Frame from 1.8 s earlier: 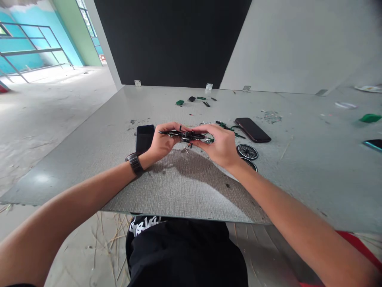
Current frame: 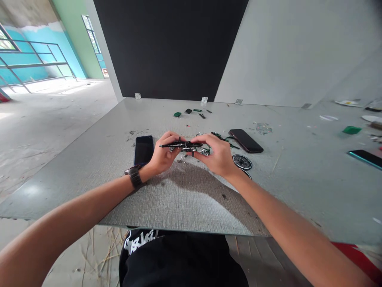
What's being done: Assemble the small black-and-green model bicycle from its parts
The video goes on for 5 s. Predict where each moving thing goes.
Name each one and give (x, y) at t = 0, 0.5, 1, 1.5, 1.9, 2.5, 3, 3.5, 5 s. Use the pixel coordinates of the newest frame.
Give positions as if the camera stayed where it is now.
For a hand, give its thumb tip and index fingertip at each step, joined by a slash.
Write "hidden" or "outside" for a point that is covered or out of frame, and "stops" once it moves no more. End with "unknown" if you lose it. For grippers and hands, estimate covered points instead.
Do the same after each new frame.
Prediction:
left hand: (183, 145)/(185, 143) (182, 145)/(187, 143) (183, 145)/(187, 143) (179, 145)/(186, 143) (179, 145)/(186, 144) (181, 144)/(182, 132) (186, 138)/(188, 138) (187, 142)/(187, 142) (185, 143)/(182, 141)
right hand: (190, 151)/(192, 142) (191, 152)/(193, 142) (192, 151)/(192, 143) (191, 152)/(193, 145) (191, 153)/(192, 145) (196, 148)/(196, 145) (197, 148)/(191, 147) (191, 149)/(188, 147) (189, 148)/(190, 143)

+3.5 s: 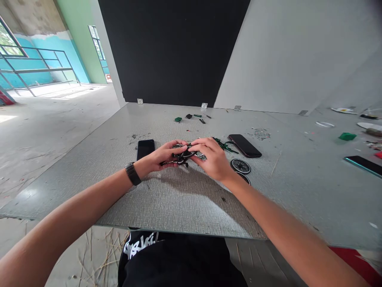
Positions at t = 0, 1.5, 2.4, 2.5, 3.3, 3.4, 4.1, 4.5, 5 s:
left hand: (188, 146)/(187, 146) (186, 148)/(183, 146) (186, 149)/(182, 148) (187, 149)/(182, 149) (189, 153)/(184, 152) (188, 154)/(184, 152) (195, 159)/(183, 150) (197, 159)/(187, 138) (195, 157)/(187, 139)

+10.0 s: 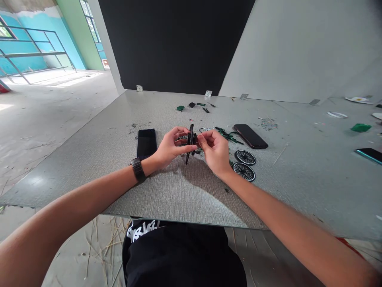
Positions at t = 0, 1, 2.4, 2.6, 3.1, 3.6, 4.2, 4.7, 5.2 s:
left hand: (196, 148)/(188, 135) (196, 148)/(194, 124) (197, 148)/(193, 126) (197, 149)/(193, 126) (196, 148)/(192, 124) (195, 149)/(193, 125) stops

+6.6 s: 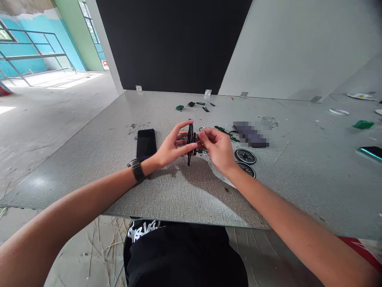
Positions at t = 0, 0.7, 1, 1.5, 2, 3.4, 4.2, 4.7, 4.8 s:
left hand: (197, 146)/(194, 122) (195, 147)/(194, 123) (197, 151)/(194, 122) (196, 152)/(198, 125) (198, 153)/(189, 116) (197, 151)/(195, 130) (194, 145)/(192, 136) (194, 144)/(185, 148) (192, 142)/(185, 149)

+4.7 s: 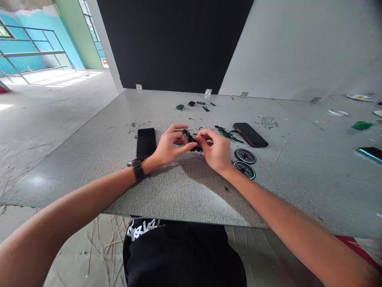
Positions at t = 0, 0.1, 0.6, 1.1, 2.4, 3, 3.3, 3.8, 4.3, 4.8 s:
left hand: (195, 143)/(185, 147) (193, 141)/(185, 148) (189, 139)/(185, 148) (185, 141)/(184, 142) (186, 141)/(185, 144) (188, 142)/(190, 145) (187, 143)/(191, 145) (187, 140)/(190, 144) (189, 139)/(192, 144) (186, 136)/(190, 141)
right hand: (197, 134)/(196, 140) (196, 134)/(196, 140) (195, 136)/(194, 140) (193, 137)/(191, 139) (191, 138)/(189, 140) (191, 138)/(190, 141) (190, 139)/(189, 142) (193, 138)/(190, 141) (193, 138)/(192, 141) (191, 145)/(186, 135)

